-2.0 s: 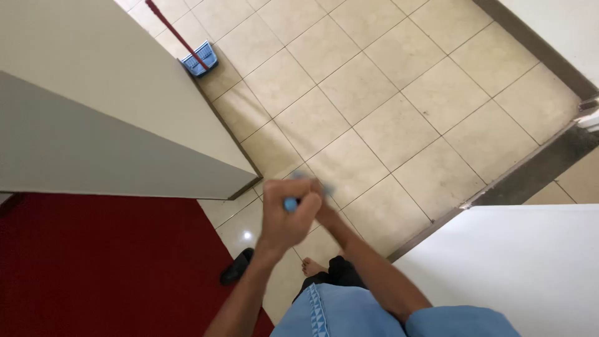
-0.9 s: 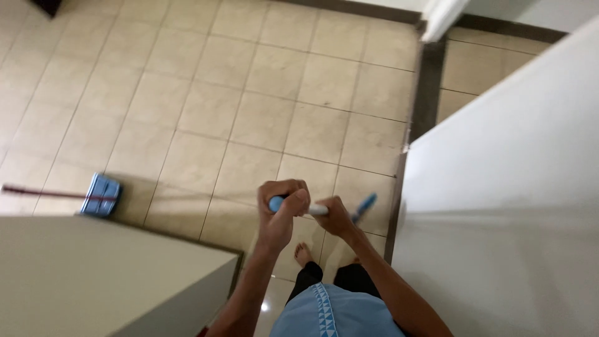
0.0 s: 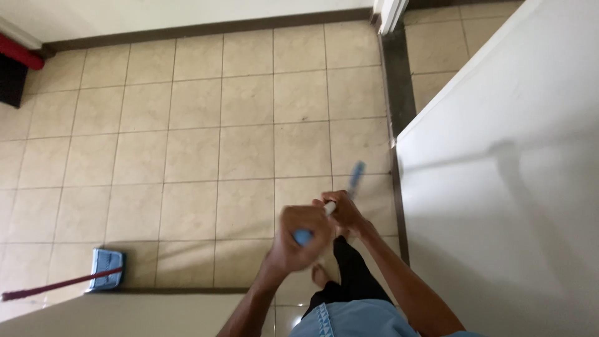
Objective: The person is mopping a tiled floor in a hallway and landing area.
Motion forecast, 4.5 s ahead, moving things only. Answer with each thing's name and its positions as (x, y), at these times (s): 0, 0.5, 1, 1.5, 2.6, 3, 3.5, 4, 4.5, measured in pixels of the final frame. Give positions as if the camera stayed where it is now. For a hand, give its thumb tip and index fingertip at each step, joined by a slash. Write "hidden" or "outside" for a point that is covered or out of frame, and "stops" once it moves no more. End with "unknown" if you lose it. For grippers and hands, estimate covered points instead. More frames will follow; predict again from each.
blue broom with white handle: (331, 206) (322, 149) (334, 119) (312, 112) (306, 97) (263, 75) (330, 57) (297, 40) (326, 7)
left hand: (333, 227)/(331, 234) (335, 179)/(321, 186) (339, 104)/(333, 121) (298, 101)/(295, 112) (288, 91)/(277, 96) (292, 90)/(282, 96) (312, 29)/(298, 33) (323, 25)/(310, 29) outside
right hand: (316, 202)/(332, 205) (303, 174)/(316, 172) (308, 137)/(315, 141) (302, 121)/(310, 130) (300, 112)/(310, 119) (258, 97)/(267, 106) (327, 80)/(329, 83) (282, 66)/(292, 74) (316, 42)/(323, 48)

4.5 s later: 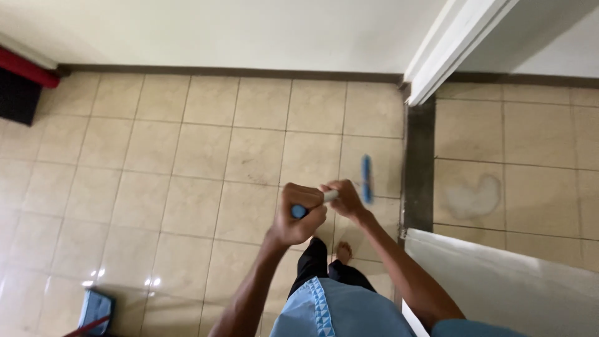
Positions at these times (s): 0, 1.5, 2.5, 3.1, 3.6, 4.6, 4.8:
blue broom with white handle: (333, 195) (307, 166) (362, 121) (297, 96) (361, 80) (357, 38) (364, 39)
left hand: (321, 209)/(302, 215) (283, 170)/(272, 175) (351, 111)/(339, 121) (351, 105)/(346, 110) (351, 58)/(340, 64) (348, 8)/(339, 16) (361, 11)/(353, 20)
right hand: (322, 191)/(329, 199) (305, 169)/(316, 174) (358, 138)/(358, 139) (288, 124)/(293, 118) (354, 100)/(361, 104) (346, 64)/(348, 71) (352, 64)/(367, 68)

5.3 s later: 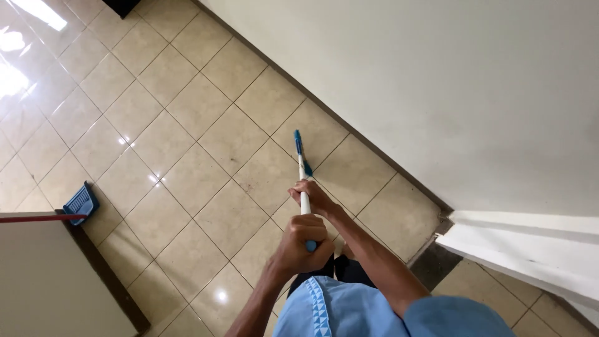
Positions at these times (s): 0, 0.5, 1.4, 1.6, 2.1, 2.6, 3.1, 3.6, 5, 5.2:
blue broom with white handle: (303, 187) (341, 198) (226, 141) (271, 152) (237, 143) (242, 142) (226, 142) (222, 192) (206, 238) (188, 207)
left hand: (327, 241)/(315, 249) (315, 185)/(308, 197) (171, 139)/(185, 157) (232, 130)/(238, 140) (270, 148)/(270, 152) (175, 76)/(191, 105) (264, 134)/(267, 147) (178, 139)/(187, 161) (208, 232)/(209, 250) (205, 211)/(206, 224)
right hand: (290, 191)/(300, 199) (341, 201)/(347, 203) (237, 157)/(246, 154) (279, 164)/(285, 166) (248, 154)/(254, 156) (248, 158)/(242, 152) (243, 158)/(247, 156) (231, 192)/(231, 187) (233, 243)/(238, 231) (218, 216)/(222, 207)

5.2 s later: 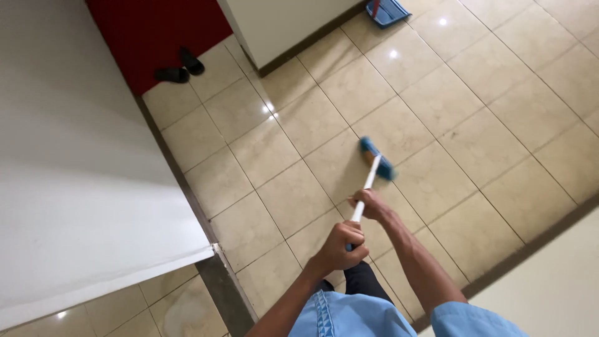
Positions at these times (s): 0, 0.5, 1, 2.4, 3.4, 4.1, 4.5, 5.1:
blue broom with white handle: (366, 191) (317, 199) (339, 158) (332, 63) (313, 23) outside outside outside
left hand: (362, 247)/(347, 246) (339, 179)/(326, 190) (352, 183)/(338, 182) (321, 76)/(307, 76) (304, 22)/(291, 21) outside outside outside
right hand: (348, 200)/(357, 205) (303, 199)/(307, 196) (325, 167)/(331, 172) (324, 88)/(330, 98) (307, 53)/(314, 63) (271, 2)/(279, 10) outside outside

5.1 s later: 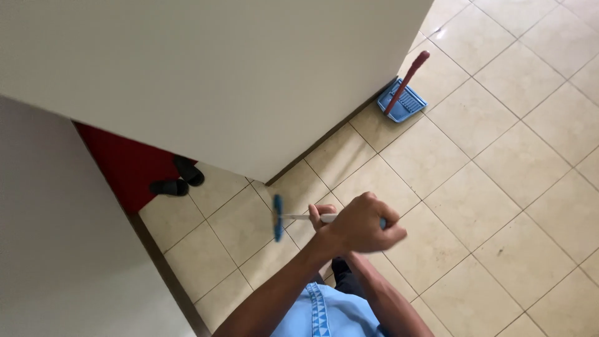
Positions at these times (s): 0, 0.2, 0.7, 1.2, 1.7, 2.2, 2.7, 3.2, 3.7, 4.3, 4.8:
blue broom with white handle: (323, 218) (344, 198) (385, 156) (383, 147) (481, 139) (450, 141) (488, 134) (504, 142) (485, 173) (474, 286) (500, 256)
left hand: (396, 229)/(379, 236) (415, 235)/(398, 238) (394, 208)/(379, 208) (454, 195)/(432, 193) (496, 181)/(478, 181) (551, 125)/(522, 119) (472, 166)/(457, 160) (571, 100)/(538, 88) (467, 180)/(465, 164) (518, 282)/(509, 273) (467, 296)/(467, 278)
right hand: (313, 209)/(319, 205) (332, 192)/(339, 192) (365, 165)/(371, 168) (381, 148)/(373, 161) (455, 147)/(458, 148) (415, 140)/(426, 134) (451, 137)/(453, 148) (465, 144)/(460, 155) (464, 163)/(447, 170) (451, 265)/(440, 271) (476, 229)/(467, 233)

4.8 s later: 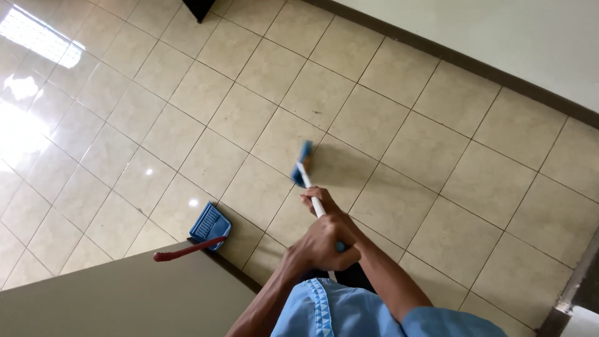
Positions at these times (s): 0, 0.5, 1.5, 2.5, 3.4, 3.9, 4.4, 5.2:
blue broom with white handle: (312, 194) (368, 167) (375, 81) (352, 43) (313, 35) outside outside outside
left hand: (353, 252)/(337, 252) (356, 173)/(342, 177) (397, 83)/(384, 89) (414, 45)/(406, 50) (363, 16)/(357, 22) outside outside outside
right hand: (297, 195)/(303, 198) (356, 178)/(357, 169) (358, 113)/(368, 114) (335, 70)/(341, 68) (303, 73)/(306, 62) (387, 38)/(389, 40) (354, 43)/(361, 41) (351, 23)/(358, 21)

